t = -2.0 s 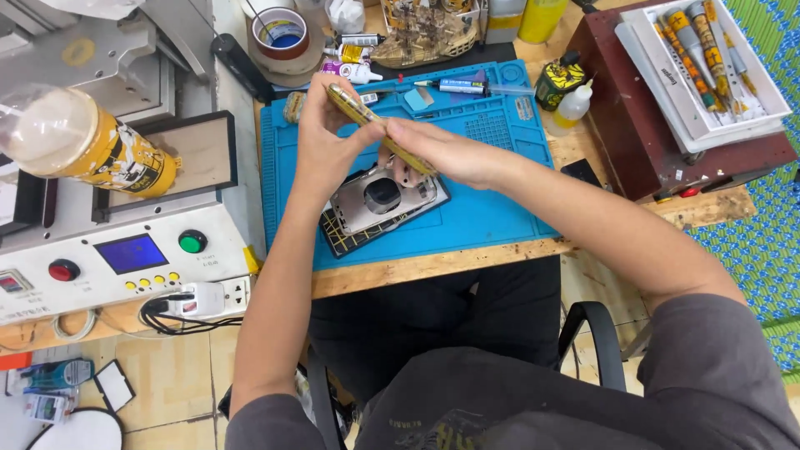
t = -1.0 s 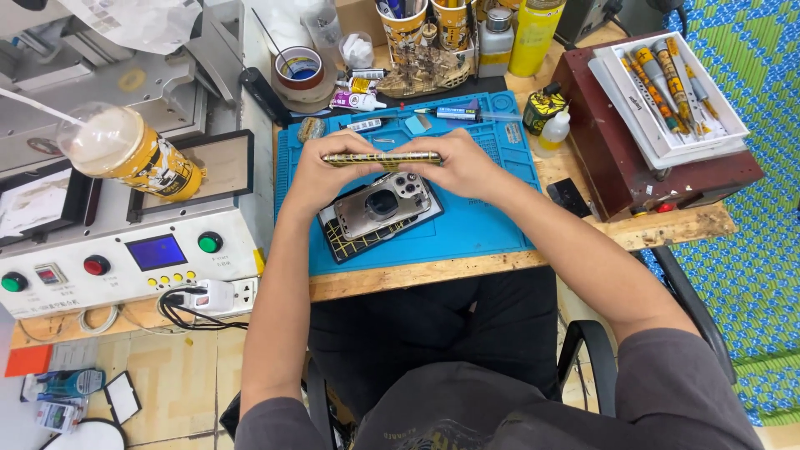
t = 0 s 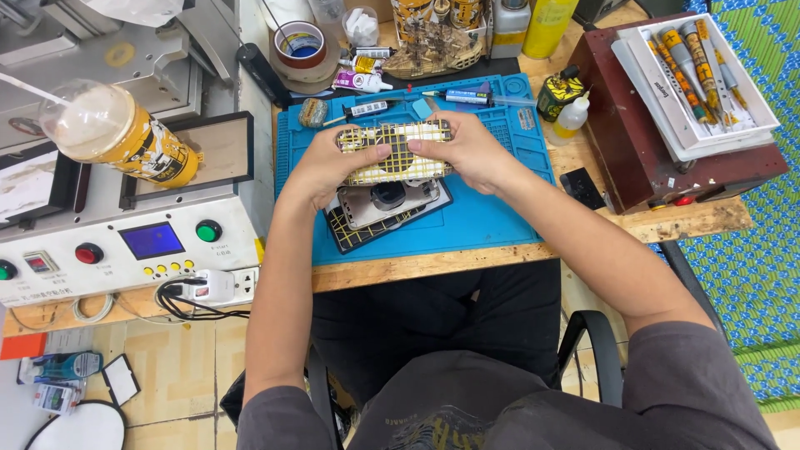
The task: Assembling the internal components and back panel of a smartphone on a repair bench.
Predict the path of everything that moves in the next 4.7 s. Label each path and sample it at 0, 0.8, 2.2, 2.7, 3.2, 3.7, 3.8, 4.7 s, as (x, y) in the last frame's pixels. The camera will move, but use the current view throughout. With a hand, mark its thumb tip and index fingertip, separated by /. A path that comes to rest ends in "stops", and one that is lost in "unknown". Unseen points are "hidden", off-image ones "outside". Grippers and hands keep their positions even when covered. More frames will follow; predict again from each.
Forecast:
phone back panel with yellow grid adhesive: (394, 151) (393, 147) (380, 142) (379, 140) (381, 147) (382, 145) (380, 147) (380, 139)
left hand: (397, 148)/(370, 130) (387, 144)/(376, 127) (389, 126)/(370, 143) (386, 125)/(384, 128) (389, 120)/(364, 141) (380, 110)/(365, 138) (379, 122)/(376, 125) (388, 125)/(382, 133)
right hand: (416, 144)/(422, 132) (409, 154)/(413, 124) (404, 147)/(401, 153) (403, 152)/(401, 153) (399, 156)/(400, 157) (399, 160)/(398, 155) stops

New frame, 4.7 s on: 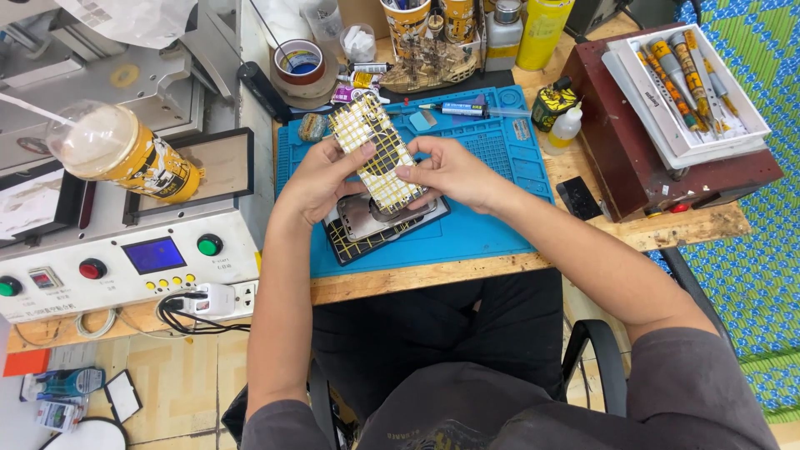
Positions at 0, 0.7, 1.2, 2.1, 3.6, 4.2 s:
phone back panel with yellow grid adhesive: (376, 154) (382, 153) (382, 169) (384, 157) (390, 156) (391, 159)
left hand: (383, 141)/(378, 148) (392, 141)/(354, 158) (381, 145)/(387, 145) (374, 141)/(368, 126) (387, 153)/(376, 136) (389, 155)/(375, 140)
right hand: (394, 171)/(396, 164) (393, 169)/(394, 170) (396, 166)/(399, 170) (406, 163)/(398, 147) (403, 155)/(400, 131) (406, 153)/(404, 136)

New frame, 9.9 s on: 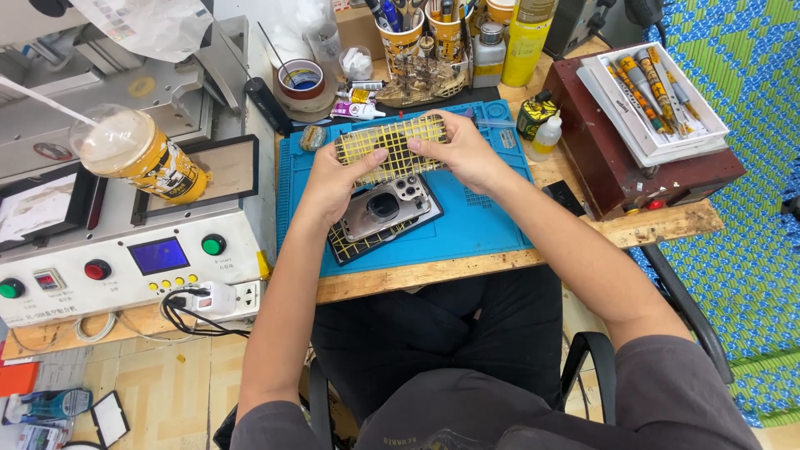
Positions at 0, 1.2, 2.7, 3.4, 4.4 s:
phone back panel with yellow grid adhesive: (392, 149) (395, 152) (394, 152) (393, 154) (373, 136)
left hand: (387, 150)/(381, 143) (383, 148)/(380, 133) (382, 144)/(383, 137) (386, 149)/(383, 141) (353, 125)/(346, 113)
right hand: (407, 141)/(408, 129) (410, 135)/(410, 130) (409, 136)/(409, 130) (404, 141)/(406, 134) (399, 155)/(398, 149)

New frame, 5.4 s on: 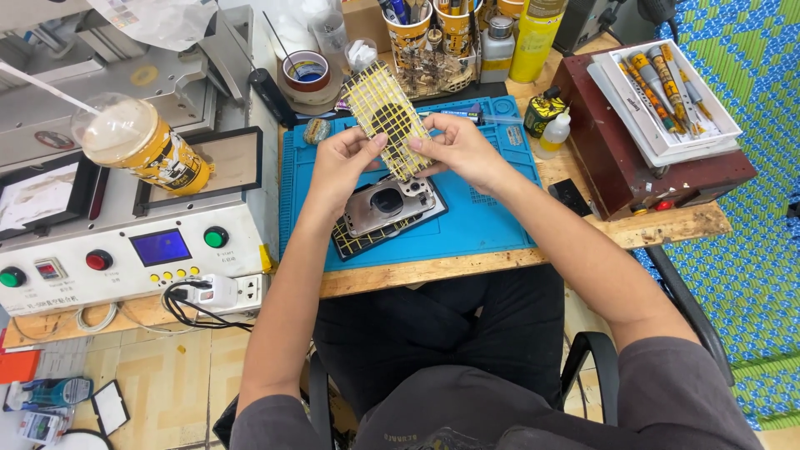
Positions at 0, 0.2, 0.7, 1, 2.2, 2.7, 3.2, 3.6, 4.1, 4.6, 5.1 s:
phone back panel with yellow grid adhesive: (389, 121) (395, 125) (390, 128) (353, 121) (345, 164) (353, 166) (363, 173) stops
silver phone housing with camera lenses: (388, 202) (388, 202) (388, 202) (388, 202) (383, 205) (383, 204) (392, 187) (389, 149) (400, 167) (400, 179) (403, 179)
left hand: (384, 134)/(387, 138) (385, 139)/(386, 141) (394, 136)/(386, 148) (345, 128)/(332, 98) (321, 155)/(334, 141) (346, 147)/(344, 130) (404, 185)/(395, 141) (413, 177)/(386, 123) (378, 136)/(384, 120) (380, 138)/(377, 131) (378, 133)/(375, 125)
right hand: (409, 142)/(408, 139) (411, 146)/(410, 144) (410, 147)/(413, 146) (416, 123)/(405, 133) (411, 224)/(382, 178) (410, 223)/(389, 169) (413, 203)/(411, 144) (414, 149)/(417, 89) (418, 143)/(405, 126) (410, 152)/(402, 142) (412, 151)/(404, 137)

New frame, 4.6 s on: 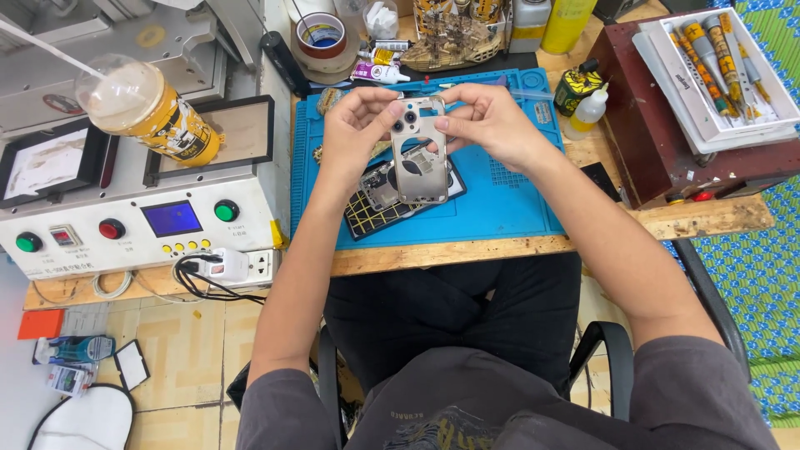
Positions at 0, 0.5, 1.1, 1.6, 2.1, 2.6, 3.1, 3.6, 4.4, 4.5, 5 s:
silver phone housing with camera lenses: (419, 151) (422, 151) (426, 153) (428, 155) (430, 156) (431, 158) stops

